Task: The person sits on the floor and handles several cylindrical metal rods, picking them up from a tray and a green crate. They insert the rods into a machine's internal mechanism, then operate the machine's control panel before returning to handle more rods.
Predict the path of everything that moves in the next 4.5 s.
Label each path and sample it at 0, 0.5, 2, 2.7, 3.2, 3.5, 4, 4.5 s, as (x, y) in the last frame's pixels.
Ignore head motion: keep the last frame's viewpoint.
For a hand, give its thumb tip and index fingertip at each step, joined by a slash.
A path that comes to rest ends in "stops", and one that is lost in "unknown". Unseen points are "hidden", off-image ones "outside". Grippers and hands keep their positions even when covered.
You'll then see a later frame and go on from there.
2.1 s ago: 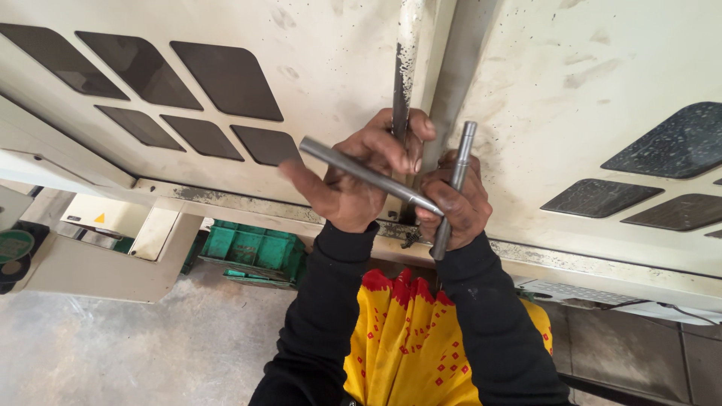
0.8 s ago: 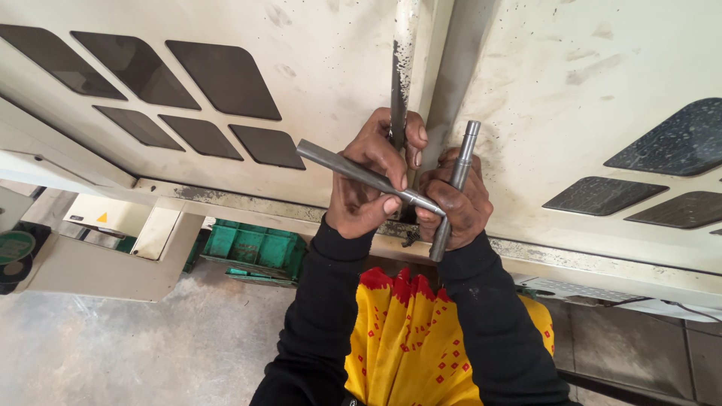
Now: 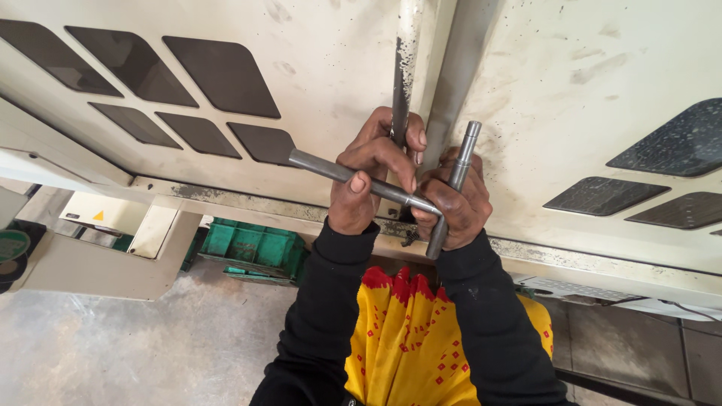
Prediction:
steel rod with tapered end: (363, 182) (364, 180) (322, 170) (297, 175) (139, 155) (83, 123) (197, 103) (209, 27)
steel rod with stepped end: (453, 189) (451, 192) (438, 195) (440, 193) (600, 225) (473, 228) (363, 231) (362, 239)
machined steel rod: hidden hidden hidden hidden hidden outside outside (224, 63)
cream sliding door with six windows and warning labels: (226, 99) (230, 100) (211, 90) (119, 92) (24, 91) (36, 58) outside outside
cream sliding door with speckled windows: (600, 130) (599, 130) (604, 128) (594, 125) (654, 176) hidden hidden hidden
left hand: (356, 176)/(406, 188) (340, 170)/(407, 183) (279, 120)/(340, 176) (231, 129)/(308, 163) (86, 124)/(164, 147) (34, 86)/(90, 109) (205, 99)/(201, 84) (223, 26)/(222, 28)
right hand: (410, 209)/(424, 189) (409, 212)/(420, 190) (400, 205)/(411, 196) (403, 192)/(419, 191) (556, 218)/(573, 220) unknown

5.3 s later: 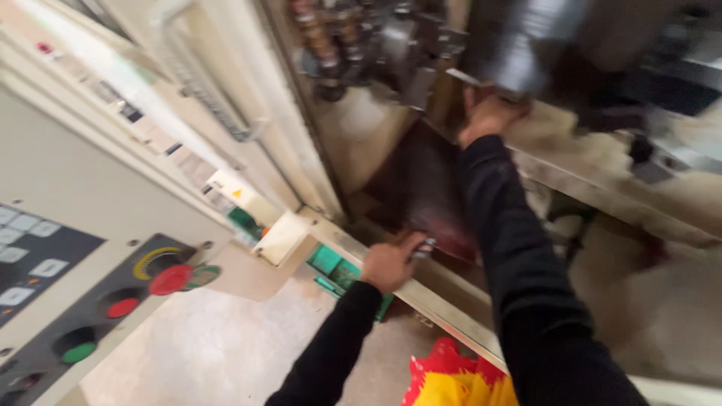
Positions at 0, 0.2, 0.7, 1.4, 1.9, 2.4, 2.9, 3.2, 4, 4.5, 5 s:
steel rod with tapered end: (420, 250) (423, 251) (418, 245) (420, 242) (421, 236) outside outside outside outside outside outside
steel rod with stepped end: (476, 83) (469, 60) hidden hidden hidden hidden hidden hidden hidden hidden hidden
machined steel rod: (425, 245) (426, 241) (418, 228) (417, 226) (417, 234) outside outside outside outside outside hidden
left hand: (416, 260)/(422, 234) (417, 259)/(426, 232) (420, 254)/(424, 224) (422, 252)/(425, 221) (416, 243)/(421, 220) outside outside outside outside outside outside
right hand: (528, 90)/(508, 76) (517, 67)/(493, 54) unknown

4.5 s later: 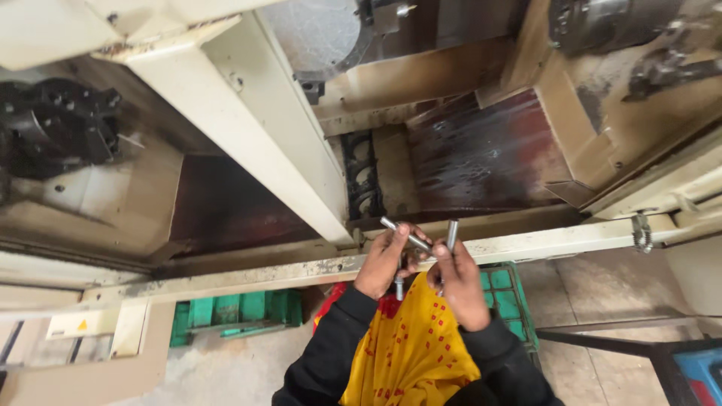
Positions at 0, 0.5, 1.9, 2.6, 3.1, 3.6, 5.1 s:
steel rod with tapered end: (449, 250) (476, 96) hidden hidden (539, 21) stops
machined steel rod: (406, 235) (412, 237) (427, 251) (423, 253) (417, 253) (412, 255) (409, 262)
cream sliding door with speckled windows: (677, 192) (677, 192) hidden hidden hidden hidden (637, 196)
left hand: (402, 223)/(420, 239) (422, 243)/(406, 241) (431, 252)/(420, 256) (429, 254)/(419, 259) (426, 254)/(418, 256) (427, 254)/(419, 258) (425, 246)/(422, 244)
right hand: (438, 247)/(432, 250) (471, 113)/(447, 82) (560, 47)/(524, 39) (607, 40)/(546, 27) (523, 54)/(537, 31) (548, 31)/(528, 26) (603, 194)/(611, 193)

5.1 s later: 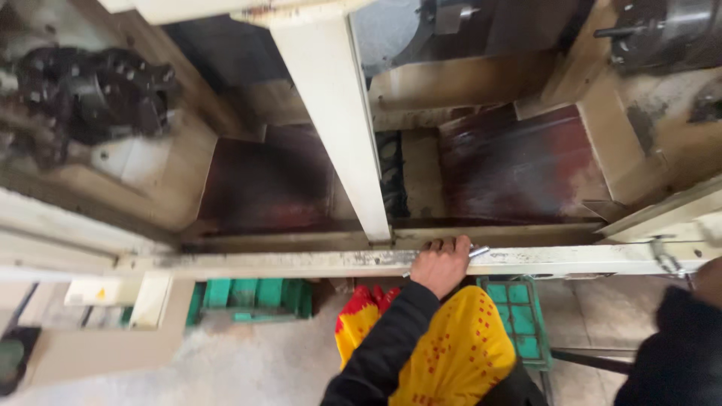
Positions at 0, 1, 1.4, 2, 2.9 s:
machined steel rod: (453, 261) (47, 405) outside outside (218, 212)
cream sliding door with six windows and warning labels: (62, 231) (62, 231) (62, 231) (12, 198) (99, 172)
cream sliding door with speckled windows: (683, 220) (394, 218) (397, 213) (415, 176) (359, 166)
left hand: (461, 245)/(458, 243) (57, 402)/outside outside outside/(6, 204) (234, 210)/(231, 195)
right hand: (668, 215)/(674, 216) (362, 237)/(369, 239) (366, 234)/(374, 228) (364, 220)/(368, 211) (352, 195)/(360, 196)

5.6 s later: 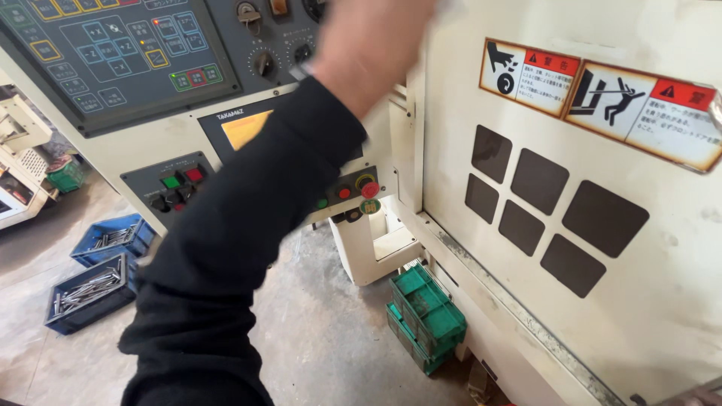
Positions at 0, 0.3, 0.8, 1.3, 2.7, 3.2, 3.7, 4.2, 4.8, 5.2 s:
machined steel rod: hidden (518, 267) (523, 384) hidden hidden hidden hidden hidden hidden hidden
left hand: (428, 39)/(449, 20) (567, 287)/(584, 271) outside outside outside outside outside outside outside outside
right hand: (673, 371)/(658, 382) (682, 375)/(664, 385) (701, 381)/(695, 386) (702, 380)/(712, 385) unknown

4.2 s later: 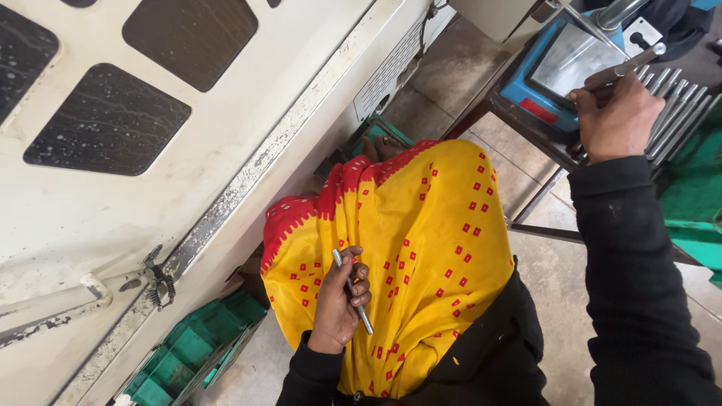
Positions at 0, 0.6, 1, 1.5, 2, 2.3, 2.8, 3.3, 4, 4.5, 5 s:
machined steel rod: (353, 291) (353, 292) (353, 293) (352, 292) (353, 291) (361, 276) (379, 252) (586, 74) (603, 65) (633, 37) (632, 35)
machined steel rod: (618, 71) (636, 50) (636, 39) (630, 36) (632, 34) (613, 47) (394, 257) (360, 261) stops
left hand: (344, 256)/(358, 252) (345, 258)/(358, 254) (345, 258)/(358, 255) (344, 258)/(358, 254) (345, 258)/(357, 253) (343, 247)/(355, 239) (374, 230)/(388, 220) (344, 236)/(360, 232) stops
right hand: (579, 98)/(592, 96) (597, 84)/(610, 76) (593, 74)/(609, 66) (589, 69)/(603, 65) (585, 67)/(609, 57) (572, 79)/(568, 79) (396, 267)/(395, 250) (582, 77)/(588, 77) (567, 92)/(581, 85) (593, 72)/(604, 64) (587, 67)/(609, 57)

